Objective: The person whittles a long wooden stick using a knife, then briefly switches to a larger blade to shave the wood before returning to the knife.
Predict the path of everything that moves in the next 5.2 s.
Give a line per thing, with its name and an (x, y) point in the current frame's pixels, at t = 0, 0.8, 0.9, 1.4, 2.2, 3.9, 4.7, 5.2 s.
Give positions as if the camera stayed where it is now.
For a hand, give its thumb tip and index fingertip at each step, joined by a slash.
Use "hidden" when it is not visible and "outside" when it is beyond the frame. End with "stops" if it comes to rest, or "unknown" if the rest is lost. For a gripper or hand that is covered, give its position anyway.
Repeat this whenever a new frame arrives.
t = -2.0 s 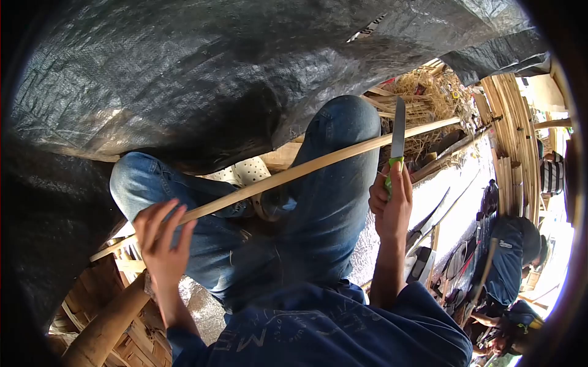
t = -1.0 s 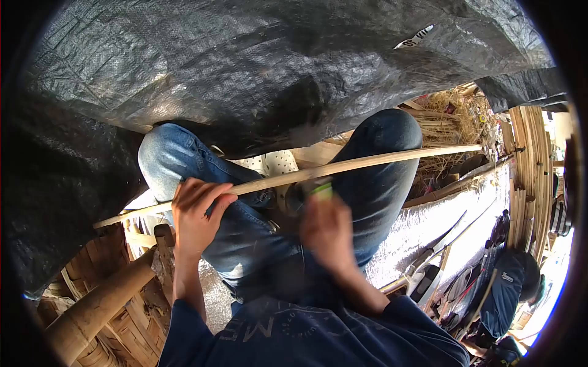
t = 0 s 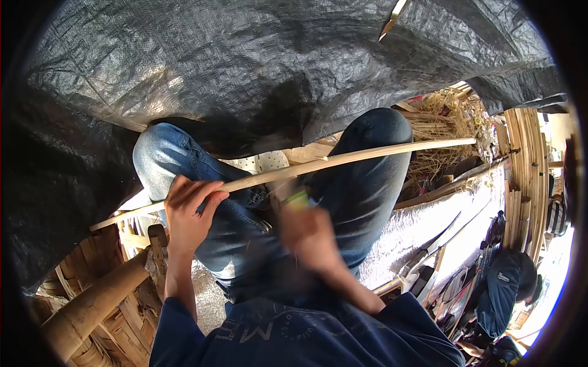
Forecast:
long wooden stick: (285, 172) (285, 175) (283, 178) (285, 181) (286, 186) (290, 193) (291, 185) (287, 184)
green-handled knife: (288, 186) (273, 191) (317, 172) (338, 173) (341, 178) (383, 172) (366, 175) (395, 166)
left hand: (225, 193)/(219, 183) (226, 196)/(218, 188) (225, 198)/(218, 190) (221, 204)/(213, 198) (222, 210)/(214, 203) (222, 214)/(215, 211) (222, 210)/(214, 205) (220, 206)/(211, 202)
right hand: (309, 205)/(306, 207) (334, 196)/(325, 191) (313, 204)/(314, 201) (350, 187)/(341, 203) (324, 213)/(317, 208) (322, 218)/(327, 198) (325, 220)/(327, 202) (320, 214)/(331, 195)

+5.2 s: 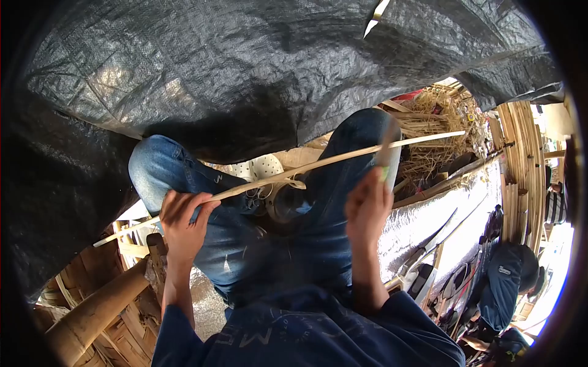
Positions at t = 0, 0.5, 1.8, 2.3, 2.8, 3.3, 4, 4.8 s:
long wooden stick: (279, 176) (261, 182) (270, 179) (269, 184) (270, 183) (273, 176) (265, 166) (292, 150)
green-handled knife: (385, 156) (354, 155) (299, 174) (288, 171) (290, 178) (289, 175) (353, 155) (433, 140)
left hand: (215, 199)/(206, 195) (203, 209)/(192, 192) (212, 205)/(202, 201) (211, 208)/(202, 203) (215, 206)/(205, 201) (213, 203)/(202, 198) (198, 203)/(186, 181) (177, 197)/(162, 191)
right hand: (314, 207)/(324, 188) (340, 181)/(336, 186) (310, 205)/(308, 192) (292, 190)/(289, 208) (332, 182)/(327, 198) (304, 200)/(297, 201) (364, 171)/(348, 184) (432, 162)/(415, 159)

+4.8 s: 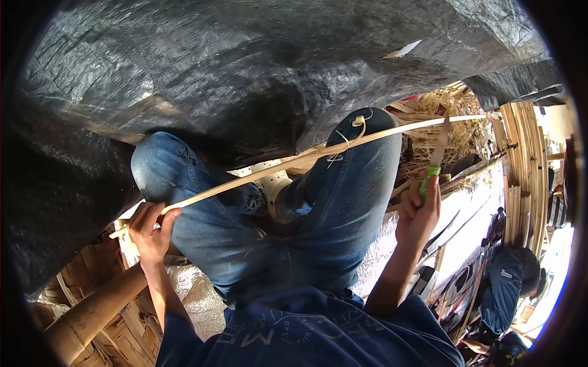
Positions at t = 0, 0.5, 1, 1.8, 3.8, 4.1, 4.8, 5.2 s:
long wooden stick: (294, 162) (296, 160) (294, 162) (292, 163) (295, 171) (294, 170) (274, 181) (271, 181)
green-handled knife: (437, 156) (244, 199) (332, 156) (375, 146) (313, 175) (262, 197) (352, 158) (293, 180)
left hand: (178, 210)/(163, 205) (180, 206)/(166, 201) (181, 207)/(166, 202) (181, 209)/(165, 203) (177, 208)/(165, 222) (175, 206)/(165, 220) (181, 217)/(169, 225) (196, 215)/(181, 226)
right hand: (435, 178)/(418, 174) (288, 205)/(288, 195) (327, 195)/(313, 192) (365, 176)/(355, 183) (305, 208)/(312, 208) (292, 218)/(287, 212) (347, 192)/(331, 187) (294, 217)/(295, 216)

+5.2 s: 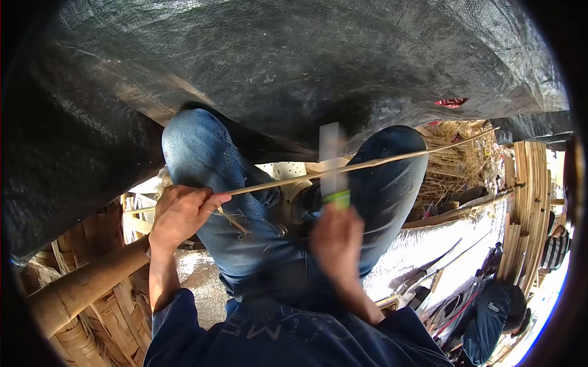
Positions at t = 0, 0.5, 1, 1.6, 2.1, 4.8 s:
long wooden stick: (309, 176) (310, 175) (309, 175) (331, 169) (331, 170) (338, 179)
green-handled knife: (334, 178) (369, 166) (385, 162) (442, 163) (298, 196) (384, 179)
left hand: (228, 197)/(207, 206) (230, 194)/(212, 200) (234, 191)/(213, 200) (209, 198)/(193, 202) (185, 197)/(171, 196) (238, 195)/(233, 187)
right hand: (330, 213)/(329, 213) (344, 201)/(335, 210) (343, 200)/(333, 205) (439, 180)/(429, 188) (327, 216)/(320, 212) (337, 214)/(340, 202)

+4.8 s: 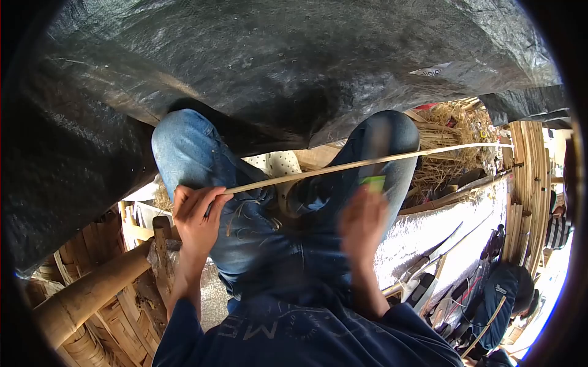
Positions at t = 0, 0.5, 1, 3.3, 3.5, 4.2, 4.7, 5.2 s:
long wooden stick: (326, 171) (331, 167) (332, 165) (329, 172) (326, 173) (323, 171) (342, 184) (359, 138)
green-handled knife: (374, 168) (309, 177) (304, 180) (272, 190) (355, 165) (356, 171) (398, 169) (433, 137)
left hand: (226, 195)/(221, 188) (229, 195)/(225, 185) (228, 193)/(223, 191) (179, 210)/(175, 200) (175, 212)/(170, 203) (158, 214)/(151, 210) (302, 203)/(304, 185) (355, 156)/(347, 145)
right hand: (328, 207)/(331, 195) (309, 211)/(311, 203) (334, 202)/(336, 200) (305, 211)/(302, 214) (330, 198)/(324, 203) (361, 189)/(347, 205) (403, 187)/(389, 202) (409, 153)/(422, 147)

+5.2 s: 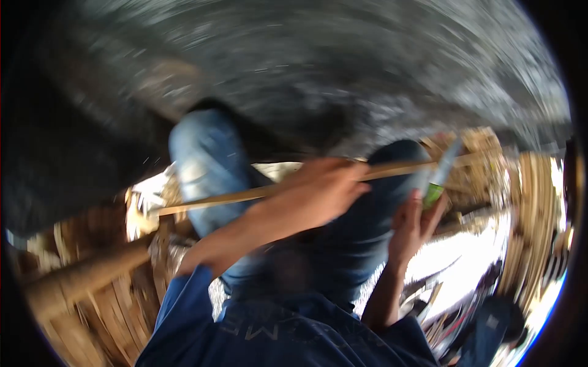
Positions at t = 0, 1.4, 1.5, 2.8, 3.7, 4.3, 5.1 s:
long wooden stick: (372, 172) (357, 165) (357, 169) (347, 210) (349, 207) (353, 197) (359, 198)
green-handled knife: (441, 175) (300, 184) (385, 172) (289, 215) (384, 198) (357, 199) (396, 198)
left hand: (366, 189)/(360, 177) (257, 172)/(253, 167) (254, 175)/(250, 173) (252, 217)/(244, 212) (252, 212)/(244, 211) (255, 207)/(250, 205) (256, 211)/(251, 207)
right hand: (417, 190)/(429, 184) (331, 204)/(328, 212) (365, 194)/(360, 202) (327, 237)/(327, 234) (365, 218)/(361, 219) (352, 226)/(348, 225) (360, 227)/(360, 223)

